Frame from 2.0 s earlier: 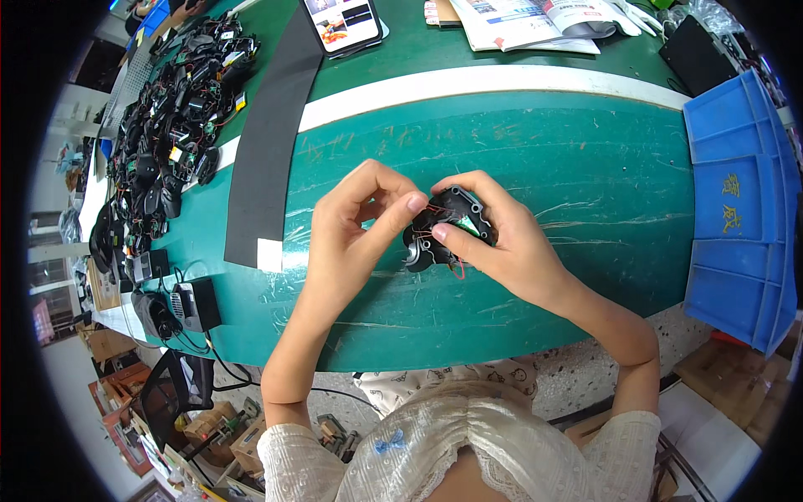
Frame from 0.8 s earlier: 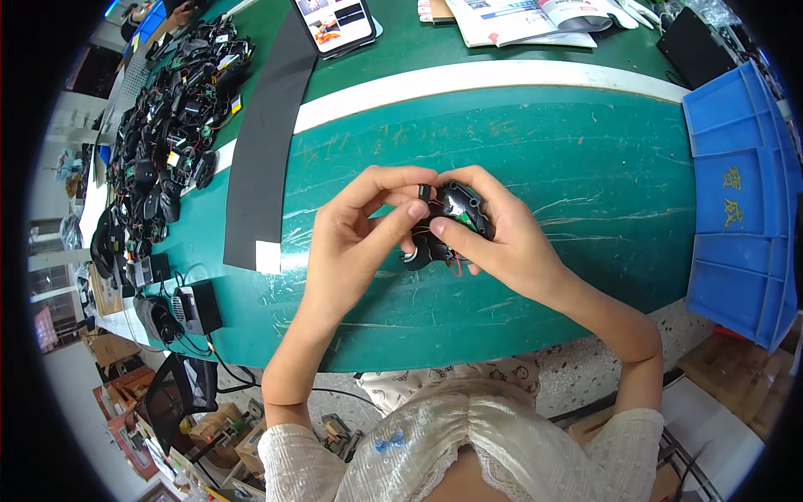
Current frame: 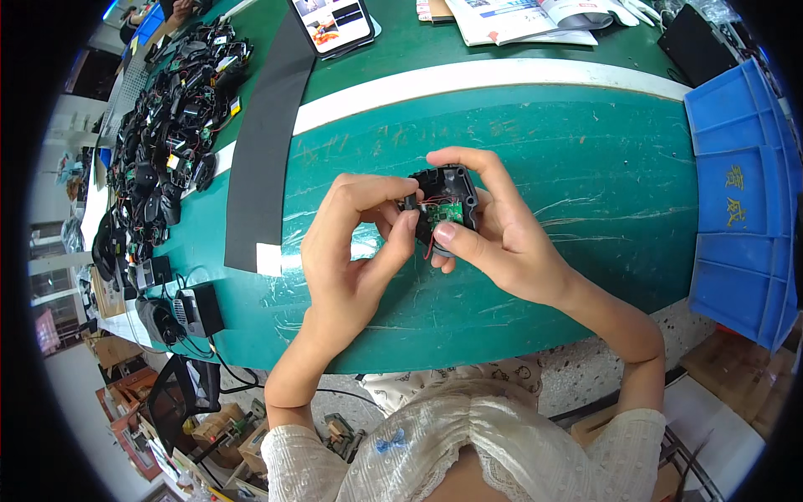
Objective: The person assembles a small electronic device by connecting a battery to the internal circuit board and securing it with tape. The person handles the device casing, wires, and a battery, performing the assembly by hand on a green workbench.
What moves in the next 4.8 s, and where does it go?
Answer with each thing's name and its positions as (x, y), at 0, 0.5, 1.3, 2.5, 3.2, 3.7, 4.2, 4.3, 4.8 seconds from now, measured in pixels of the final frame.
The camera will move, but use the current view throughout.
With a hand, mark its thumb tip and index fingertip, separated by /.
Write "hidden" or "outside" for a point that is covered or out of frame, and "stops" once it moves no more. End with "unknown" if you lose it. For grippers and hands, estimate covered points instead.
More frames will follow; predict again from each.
black device casing with green circuit board: (442, 207) (439, 212) (434, 223) (456, 227) (456, 236) (444, 224) (463, 236) (467, 237) (471, 219)
left hand: (409, 215)/(406, 187) (416, 220)/(405, 187) (400, 223)/(396, 200) (421, 233)/(405, 209) (429, 238)/(410, 217) (430, 217)/(423, 197) (458, 236)/(453, 214) (457, 231)/(460, 213) (274, 40)/(296, 34)
right hand: (441, 232)/(433, 163) (439, 245)/(433, 167) (440, 253)/(432, 191) (456, 248)/(445, 187) (456, 258)/(449, 194) (447, 242)/(448, 184) (468, 196)/(461, 200) (472, 191)/(467, 195) (465, 177)/(475, 186)

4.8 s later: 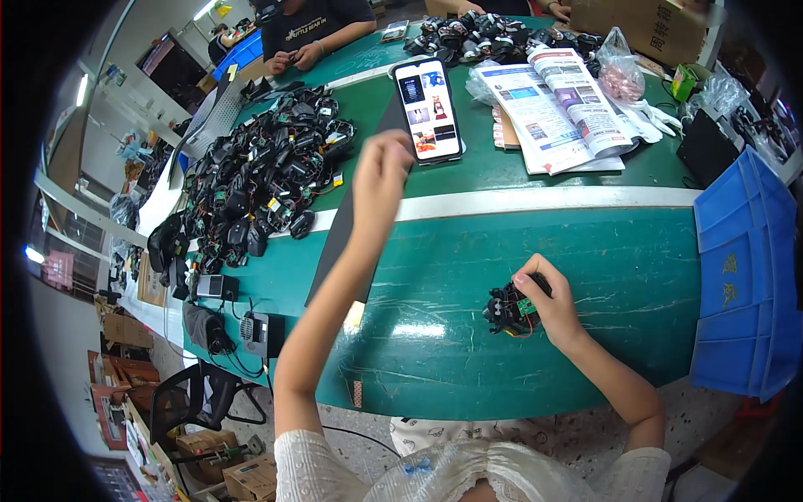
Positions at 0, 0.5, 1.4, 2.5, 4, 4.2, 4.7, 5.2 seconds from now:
black device casing with green circuit board: (516, 307) (515, 313) (511, 301) (509, 292) (515, 318) (520, 322) (494, 284) (467, 264)
small silver battery with yellow tape: hidden hidden hidden hidden hidden hidden (509, 310) (519, 296)
left hand: (395, 147)/(408, 145) (393, 85)/(407, 91) (427, 97)/(402, 92) (407, 118)/(388, 105) (499, 301)/(507, 300) (512, 303)/(517, 306) (475, 270)/(488, 263) (443, 257)/(461, 252)
right hand: (515, 277)/(521, 284) (515, 282)/(519, 294) (531, 262)/(516, 278) (522, 262)/(515, 269) (526, 267)/(522, 266) (536, 263)/(525, 268) (526, 268)/(498, 280) (527, 276)/(528, 260)

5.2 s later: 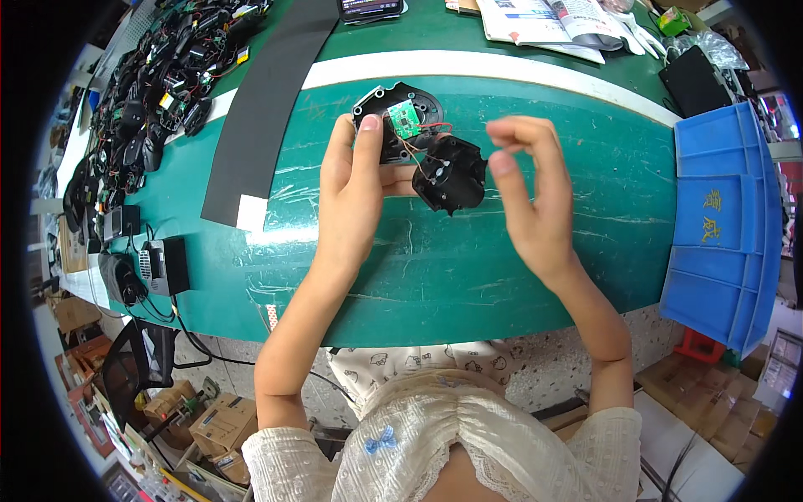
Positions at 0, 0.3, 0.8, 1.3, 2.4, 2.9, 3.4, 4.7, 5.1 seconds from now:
black device casing with green circuit board: (405, 131) (417, 139) (413, 134) (417, 133) (454, 156) (439, 156) (426, 166) (413, 163) (413, 163)
small silver battery with yellow tape: (480, 177) (490, 165) (504, 147) (516, 132) (494, 182) (485, 176) (472, 152) (454, 152) (459, 147)
left hand: (370, 118)/(396, 115) (375, 121)/(403, 125) (377, 120)/(407, 109) (381, 125)/(405, 113) (425, 150)/(436, 124) (413, 152)/(426, 136) (408, 143)/(387, 157) outside outside
right hand: (495, 149)/(495, 128) (481, 148)/(447, 143) (515, 136)/(492, 141) (526, 149)/(522, 111) (481, 200)/(517, 164) (482, 190)/(509, 159) (481, 148)/(472, 131) (460, 147)/(456, 139) (465, 146)/(461, 135)

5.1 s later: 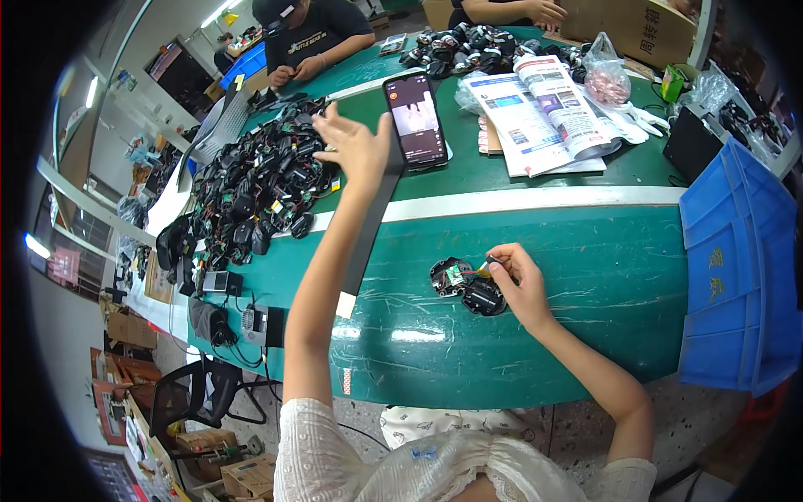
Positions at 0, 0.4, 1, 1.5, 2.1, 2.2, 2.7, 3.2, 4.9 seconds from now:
small silver battery with yellow tape: (488, 266) (494, 266) (505, 263) (513, 257) (511, 250) (510, 252) (506, 255) (507, 254) (482, 271)
small black foam tape piece: hidden hidden hidden hidden hidden hidden (339, 292) (336, 289) (477, 288)
left hand: (389, 116)/(330, 107) (288, 189)/(260, 170) (277, 215)/(274, 206) (262, 277)/(253, 272) (341, 296)/(328, 284) (341, 296)/(329, 285) (333, 297)/(332, 296) (336, 297)/(330, 288) (466, 298)/(472, 267)
right hand: (492, 265)/(490, 257) (501, 262)/(496, 252) (508, 264)/(504, 248) (515, 257)/(514, 240) (512, 252)/(512, 236) (511, 254)/(512, 235) (507, 255)/(508, 236) (509, 255)/(509, 238) (490, 283)/(479, 283)

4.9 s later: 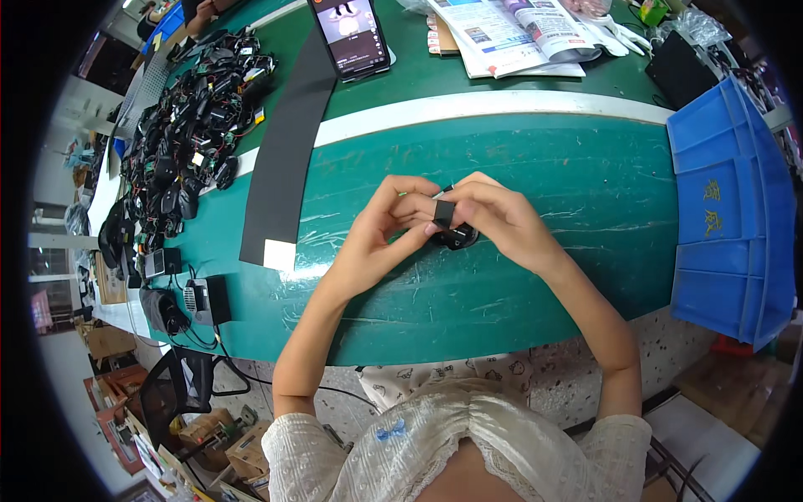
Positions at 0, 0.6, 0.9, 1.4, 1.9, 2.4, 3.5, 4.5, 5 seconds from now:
black device casing with green circuit board: (457, 233) (457, 233) (457, 233) (457, 233) (457, 233) (433, 267) (445, 264) stops
small silver battery with yellow tape: (447, 191) (439, 190) (447, 204) (467, 194) (448, 200) (449, 207) (455, 218) (451, 228) (449, 228)
small black foam tape piece: (443, 213) (438, 213) (428, 197) (435, 199) (426, 199) (423, 206) (436, 227) (440, 235) (438, 236)
left hand: (431, 227)/(434, 187) (434, 223)/(438, 190) (422, 204)/(426, 195) (431, 213)/(427, 197) (423, 204)/(420, 192) (420, 216)/(414, 202) (434, 236)/(427, 218) (433, 244)/(410, 215) (431, 242)/(408, 213)
right hand: (460, 205)/(444, 206) (452, 210)/(441, 203) (454, 206)/(438, 189) (468, 197)/(466, 156) (454, 207)/(441, 181) (454, 214)/(441, 186) (455, 236)/(460, 214) (453, 246)/(456, 220) (454, 242)/(452, 217)

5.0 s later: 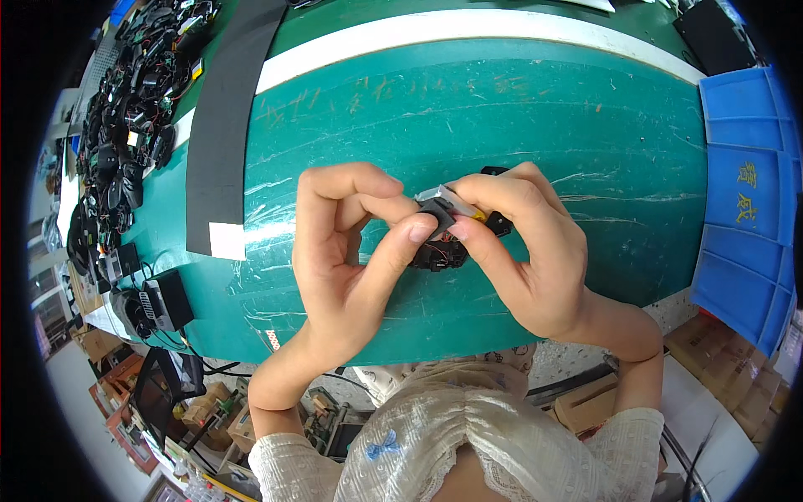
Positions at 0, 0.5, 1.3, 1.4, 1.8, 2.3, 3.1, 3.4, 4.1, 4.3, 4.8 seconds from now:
small silver battery with yellow tape: (452, 203) (449, 205) (452, 201) (449, 195) (453, 185) (457, 168) (446, 175) (440, 162) (441, 172) (438, 169) (419, 188)
small black foam tape piece: (435, 217) (435, 216) (441, 207) (441, 204) hidden hidden (447, 177) (441, 165) hidden hidden hidden
left hand: (424, 226)/(386, 183) (423, 222)/(384, 183) (430, 209)/(409, 182) (425, 202)/(405, 175) (440, 191)/(426, 164) (437, 181)/(424, 152) (443, 194)/(441, 167) (436, 182)/(429, 165) (439, 191)/(430, 175) (428, 187)/(428, 170) (400, 188)/(395, 196)
right hand: (459, 223)/(458, 188) (455, 226)/(454, 191) (456, 207)/(458, 184) (451, 216)/(455, 194) (457, 198)/(464, 184) (458, 181)/(471, 172) (463, 185)/(469, 172) (455, 174)/(457, 156) (450, 182)/(451, 167) (445, 185)/(449, 170) (438, 202)/(440, 191)

